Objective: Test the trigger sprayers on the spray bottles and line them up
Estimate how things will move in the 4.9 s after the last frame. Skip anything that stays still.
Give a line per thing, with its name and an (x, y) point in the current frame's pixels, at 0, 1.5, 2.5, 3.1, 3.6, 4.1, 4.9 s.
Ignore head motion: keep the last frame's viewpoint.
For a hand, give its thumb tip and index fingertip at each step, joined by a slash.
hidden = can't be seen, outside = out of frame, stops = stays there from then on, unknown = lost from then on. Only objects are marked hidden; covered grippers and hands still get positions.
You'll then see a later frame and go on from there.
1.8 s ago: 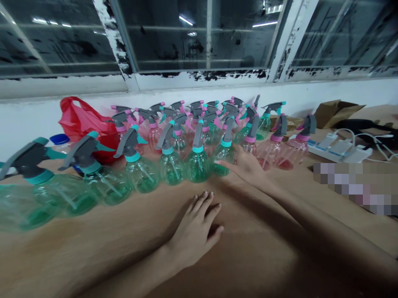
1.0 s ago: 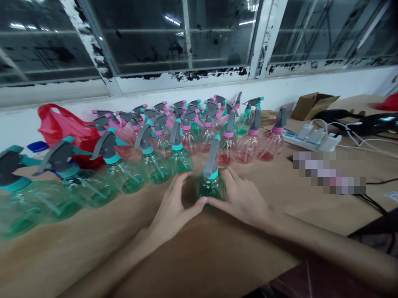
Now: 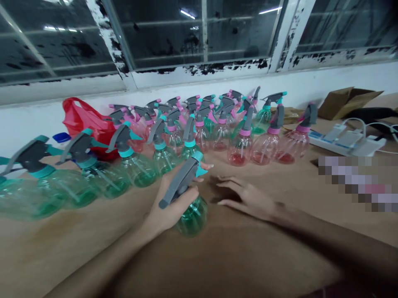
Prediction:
left hand: (194, 188)/(207, 167) (195, 187)/(208, 171) (198, 182)/(207, 171) (196, 183)/(208, 173) (196, 184)/(203, 184) (196, 179)/(203, 173) (198, 181)/(206, 167)
right hand: (222, 205)/(216, 186) (228, 197)/(220, 180) stops

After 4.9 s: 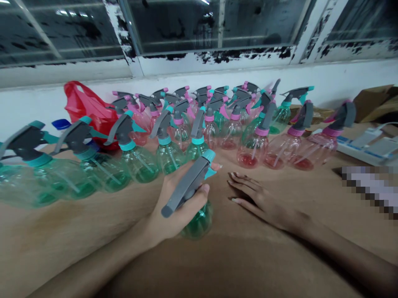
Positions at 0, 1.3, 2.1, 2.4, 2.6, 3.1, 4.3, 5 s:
left hand: (205, 185)/(216, 168) (202, 192)/(211, 190) (204, 188)/(217, 169) (204, 189)/(217, 169) (204, 190)/(215, 173) (201, 193)/(211, 187) (205, 185)/(211, 179) (205, 185)/(213, 175)

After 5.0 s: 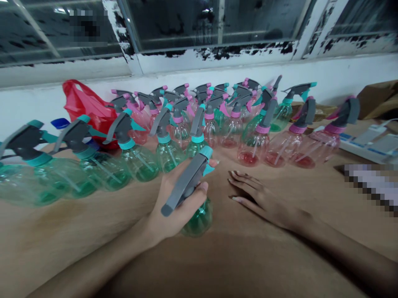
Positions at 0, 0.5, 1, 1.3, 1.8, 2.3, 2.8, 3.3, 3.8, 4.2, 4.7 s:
green spray bottle with grey and teal trigger: (193, 198) (193, 199) (193, 199) (193, 198) (193, 198) (213, 186) (241, 166) (230, 147) (228, 141) stops

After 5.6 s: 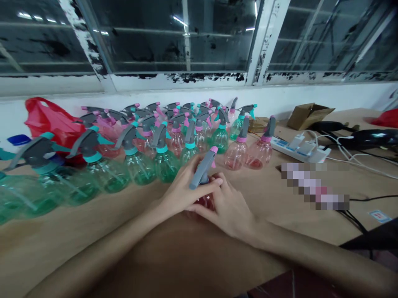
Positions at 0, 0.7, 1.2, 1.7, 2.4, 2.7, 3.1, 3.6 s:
pink spray bottle with grey and pink trigger: (203, 185) (151, 205) (146, 205) (146, 205) (145, 208) (146, 205) stops
left hand: (219, 181)/(216, 155) (154, 195)/(166, 173) (156, 195)/(161, 189) (156, 194)/(158, 194) (154, 198)/(159, 197) (155, 194)/(158, 197) stops
right hand: (190, 207)/(203, 187) (162, 244)/(162, 196) (183, 222)/(179, 197) stops

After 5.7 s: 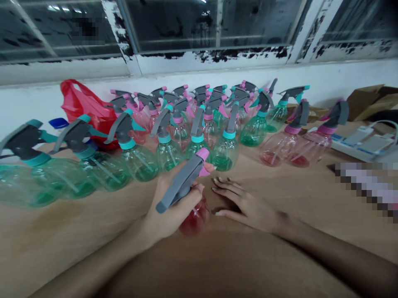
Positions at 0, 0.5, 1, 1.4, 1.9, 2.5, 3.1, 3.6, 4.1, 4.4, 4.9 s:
pink spray bottle with grey and pink trigger: (190, 198) (190, 198) (190, 198) (190, 198) (190, 199) (216, 191) (227, 184) stops
left hand: (198, 185)/(201, 189) (199, 185)/(201, 190) (200, 183)/(203, 190) (199, 185)/(202, 190) (199, 184)/(201, 188) (225, 178)/(229, 173) (238, 175)/(245, 171) (237, 174)/(243, 179) (239, 173)/(247, 179) (238, 174)/(247, 178) (238, 174)/(243, 175)
right hand: (221, 216)/(213, 189) (221, 215)/(213, 190) (221, 216)/(213, 190) (221, 216)/(213, 189) (221, 216)/(213, 190) (231, 236)/(218, 186) (244, 235)/(227, 189) unknown

